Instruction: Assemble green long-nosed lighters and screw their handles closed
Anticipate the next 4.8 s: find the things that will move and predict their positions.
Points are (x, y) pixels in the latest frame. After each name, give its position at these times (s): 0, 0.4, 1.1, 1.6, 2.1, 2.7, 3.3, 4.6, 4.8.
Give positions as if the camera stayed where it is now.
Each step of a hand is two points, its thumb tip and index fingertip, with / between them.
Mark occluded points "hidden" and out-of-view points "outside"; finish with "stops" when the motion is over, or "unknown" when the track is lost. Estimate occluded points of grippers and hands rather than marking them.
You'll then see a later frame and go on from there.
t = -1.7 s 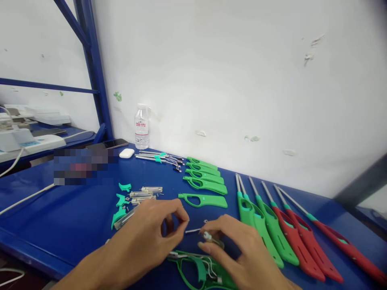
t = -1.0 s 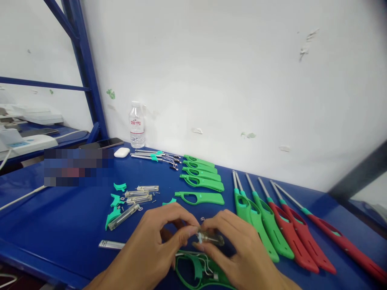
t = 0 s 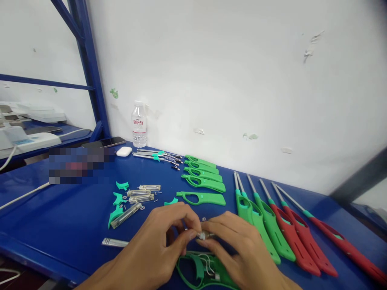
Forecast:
clear lighter fuel tank: (207, 236) (202, 245) (223, 237) (225, 250) (222, 242) (222, 243) (219, 245) stops
green long-nosed lighter body: (197, 267) (197, 267) (203, 268) (205, 271) (206, 270) (206, 270) (205, 270) (208, 267) (207, 267)
left hand: (197, 228)/(197, 238) (206, 237)/(191, 251) (197, 244)/(204, 255) (199, 247)/(209, 255) (202, 240)/(210, 249) (204, 243)/(212, 251) (201, 241)/(209, 252) stops
right hand: (202, 236)/(198, 233) (205, 244)/(195, 234) (216, 244)/(215, 236) (217, 248)/(218, 257) (220, 246)/(218, 257) (220, 245)/(218, 258) (217, 249)/(209, 252) (213, 251)/(216, 258) (213, 253)/(216, 259)

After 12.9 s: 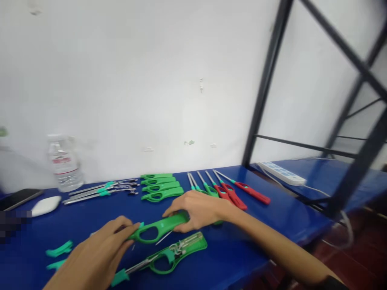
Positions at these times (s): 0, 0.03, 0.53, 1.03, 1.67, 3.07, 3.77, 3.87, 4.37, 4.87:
green long-nosed lighter body: (171, 257) (171, 257) (161, 265) (164, 263) (164, 261) (165, 235) (164, 241) (166, 241) (159, 236) (147, 233)
green handle half-shell: (162, 227) (162, 229) (173, 252) (175, 252) (175, 253) (176, 234) (175, 238) (176, 240) (171, 232) (160, 227)
left hand: (127, 238)/(137, 234) (127, 240)/(138, 236) (136, 264)/(147, 264) (138, 266)/(149, 268) (139, 261)/(146, 271) (138, 239)/(149, 233) (137, 244)/(148, 247) (137, 246)/(151, 245) (131, 244)/(147, 230) (129, 243)/(152, 223)
right hand: (173, 232)/(162, 220) (174, 235)/(163, 223) (188, 255)/(181, 245) (192, 258)/(185, 244) (184, 266)/(187, 250) (166, 233)/(176, 242) (163, 237)/(178, 244) (163, 235)/(178, 244) (166, 216)/(183, 239) (172, 195)/(168, 219)

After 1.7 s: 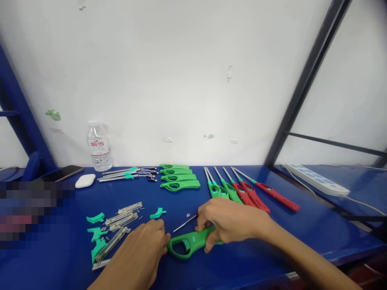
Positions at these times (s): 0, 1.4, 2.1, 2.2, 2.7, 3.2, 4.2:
green long-nosed lighter body: (183, 246) (187, 223) (186, 228) (187, 229) (182, 223) (171, 218) (155, 247)
green handle half-shell: (193, 241) (196, 224) (195, 228) (196, 230) (192, 221) (181, 214) (165, 245)
small screwdriver with purple-red handle: (193, 218) (193, 218) (193, 218) (193, 218) (193, 218) (193, 218) (195, 203)
left hand: (159, 241)/(164, 251) (159, 221)/(168, 218) (158, 226)/(168, 231) (158, 227)/(170, 229) (153, 225)/(167, 215) (152, 223)/(171, 209) (143, 265)/(156, 234)
right hand: (201, 255)/(204, 240) (187, 222)/(195, 231) (184, 225)/(197, 234) (183, 223)/(197, 234) (188, 206)/(202, 230) (193, 186)/(187, 208) (196, 207)/(197, 206)

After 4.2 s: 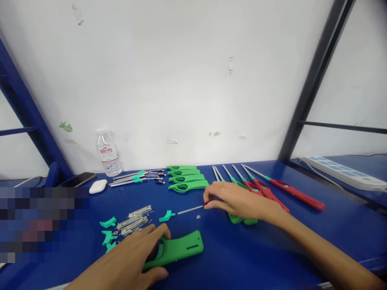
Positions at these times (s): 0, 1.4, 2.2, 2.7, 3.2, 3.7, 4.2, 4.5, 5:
green long-nosed lighter body: (164, 252) (167, 256) (167, 256) (167, 256) (156, 256) (153, 258) (154, 267) (155, 263) (154, 261)
green handle half-shell: (175, 249) (179, 251) (179, 251) (179, 251) (197, 245) (203, 248) (167, 260) (167, 255) (194, 245)
small screwdriver with purple-red handle: (202, 206) (202, 203) (202, 200) (205, 196) (208, 209) (202, 214) (195, 226) (196, 219) (199, 218)
left hand: (155, 269)/(166, 237) (162, 210)/(174, 211) (168, 212)/(184, 213) (177, 213)/(188, 208) (194, 232)/(204, 223) (197, 235)/(204, 236) (209, 248)/(209, 240) (210, 243)/(210, 239) (194, 257)/(201, 243)
right hand: (205, 209)/(206, 208) (203, 198)/(201, 202) (205, 195)/(201, 198) (206, 195)/(207, 183) (206, 214)/(195, 199) (199, 217)/(188, 201) (203, 212)/(197, 205) (206, 202)/(199, 197) (201, 208)/(188, 200)

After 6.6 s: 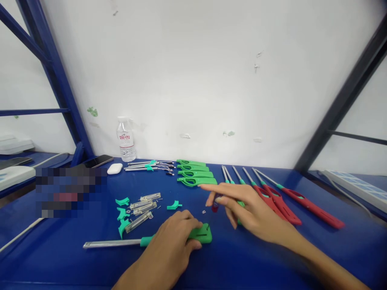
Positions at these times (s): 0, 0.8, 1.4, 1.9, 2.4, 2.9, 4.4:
small screwdriver with purple-red handle: (215, 209) (214, 209) (214, 211) (216, 210) (217, 214) (212, 216) (218, 186)
right hand: (215, 197)/(199, 192) (220, 185)/(206, 208) (220, 194)/(208, 210) (214, 201)/(210, 205) (210, 208)/(222, 205) (209, 206)/(215, 208) (216, 185)/(215, 184)

